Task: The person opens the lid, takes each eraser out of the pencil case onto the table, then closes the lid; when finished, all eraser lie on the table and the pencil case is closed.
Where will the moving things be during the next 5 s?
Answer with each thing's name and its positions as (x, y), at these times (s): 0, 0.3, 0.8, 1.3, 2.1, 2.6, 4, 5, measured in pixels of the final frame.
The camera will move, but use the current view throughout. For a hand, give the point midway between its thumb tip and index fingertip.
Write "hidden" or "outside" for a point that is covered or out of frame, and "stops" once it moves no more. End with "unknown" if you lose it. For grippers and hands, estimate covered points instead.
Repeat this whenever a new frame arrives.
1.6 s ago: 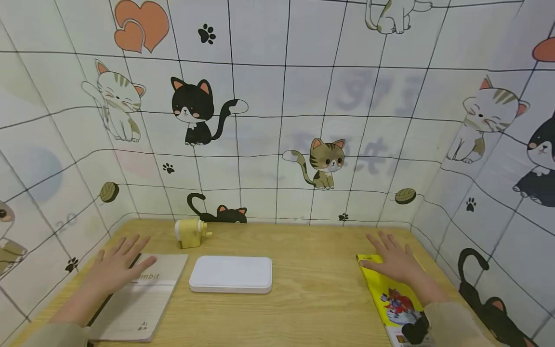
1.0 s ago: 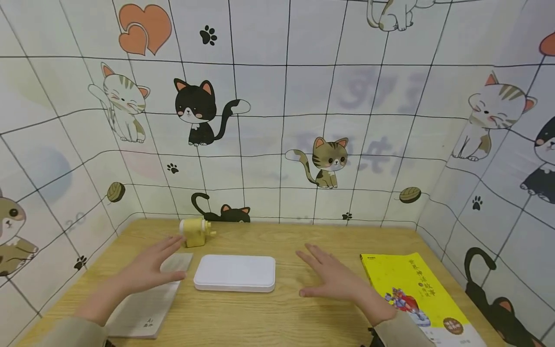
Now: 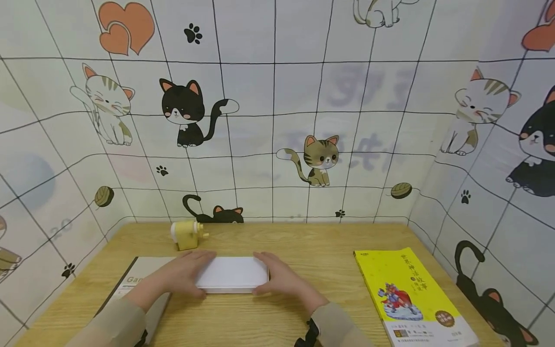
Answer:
left hand: (213, 274) (214, 273) (214, 274) (214, 273) (203, 236) (197, 239) (203, 267) (205, 268)
right hand: (256, 272) (257, 273) (258, 272) (258, 269) (259, 254) (269, 241) (271, 251) (272, 250)

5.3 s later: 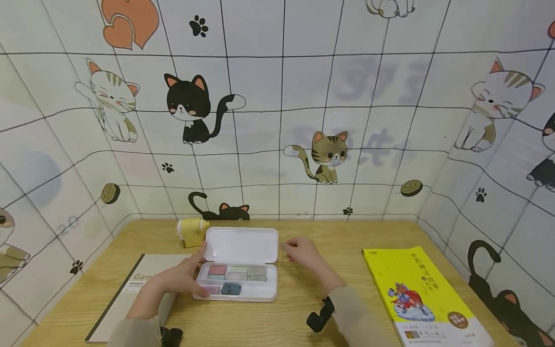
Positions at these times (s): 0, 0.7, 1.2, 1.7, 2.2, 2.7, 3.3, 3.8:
right hand: (284, 246) (273, 263) (269, 270) (264, 275) stops

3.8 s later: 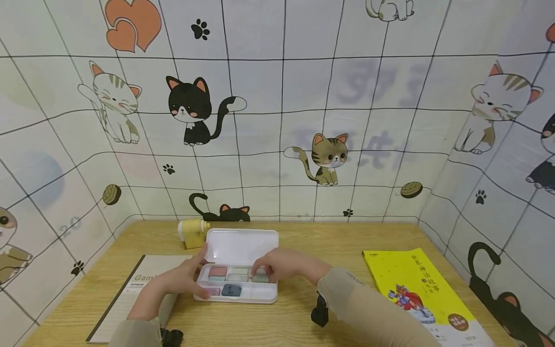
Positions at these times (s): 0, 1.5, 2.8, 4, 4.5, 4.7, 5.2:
gray-green eraser: (260, 279) (280, 260) (298, 263) (298, 267) (297, 268) stops
right hand: (265, 278) (283, 262) (301, 265) (300, 269) (300, 268) (300, 263) (282, 263)

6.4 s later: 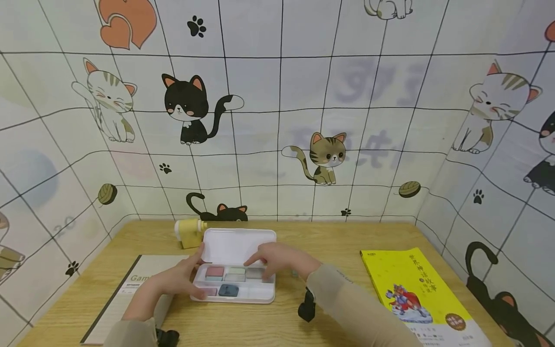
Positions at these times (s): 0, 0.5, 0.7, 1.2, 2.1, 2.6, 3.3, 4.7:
gray eraser: (254, 273) (254, 273) (254, 273) (255, 273) (256, 274) (261, 267) (282, 265) (313, 254)
right hand: (258, 274) (261, 275) (261, 275) (260, 275) (260, 277) (264, 270) (285, 266) (313, 255)

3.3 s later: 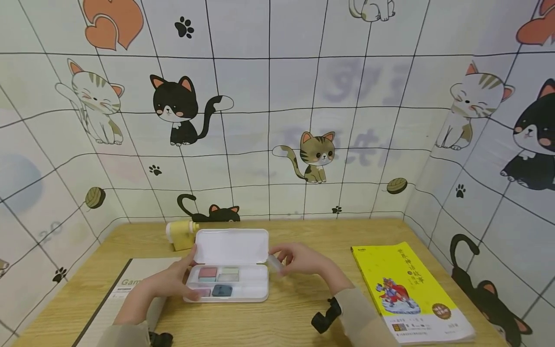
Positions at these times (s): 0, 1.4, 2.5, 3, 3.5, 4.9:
gray eraser: (275, 263) (305, 252) (302, 262) (302, 263) (302, 264) hidden
right hand: (277, 264) (305, 253) (301, 264) (302, 266) (302, 267) (251, 263)

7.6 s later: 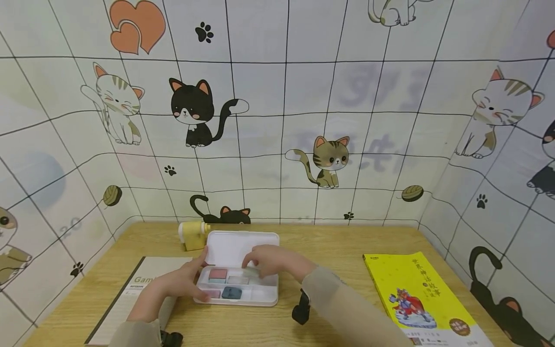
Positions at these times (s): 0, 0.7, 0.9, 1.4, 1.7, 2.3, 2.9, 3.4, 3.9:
pale green eraser: (251, 273) (276, 269) (286, 268) (310, 263) (321, 263) (327, 270) stops
right hand: (256, 273) (279, 271) (289, 269) (312, 266) (322, 267) (329, 273) (329, 274) (327, 274) (325, 268)

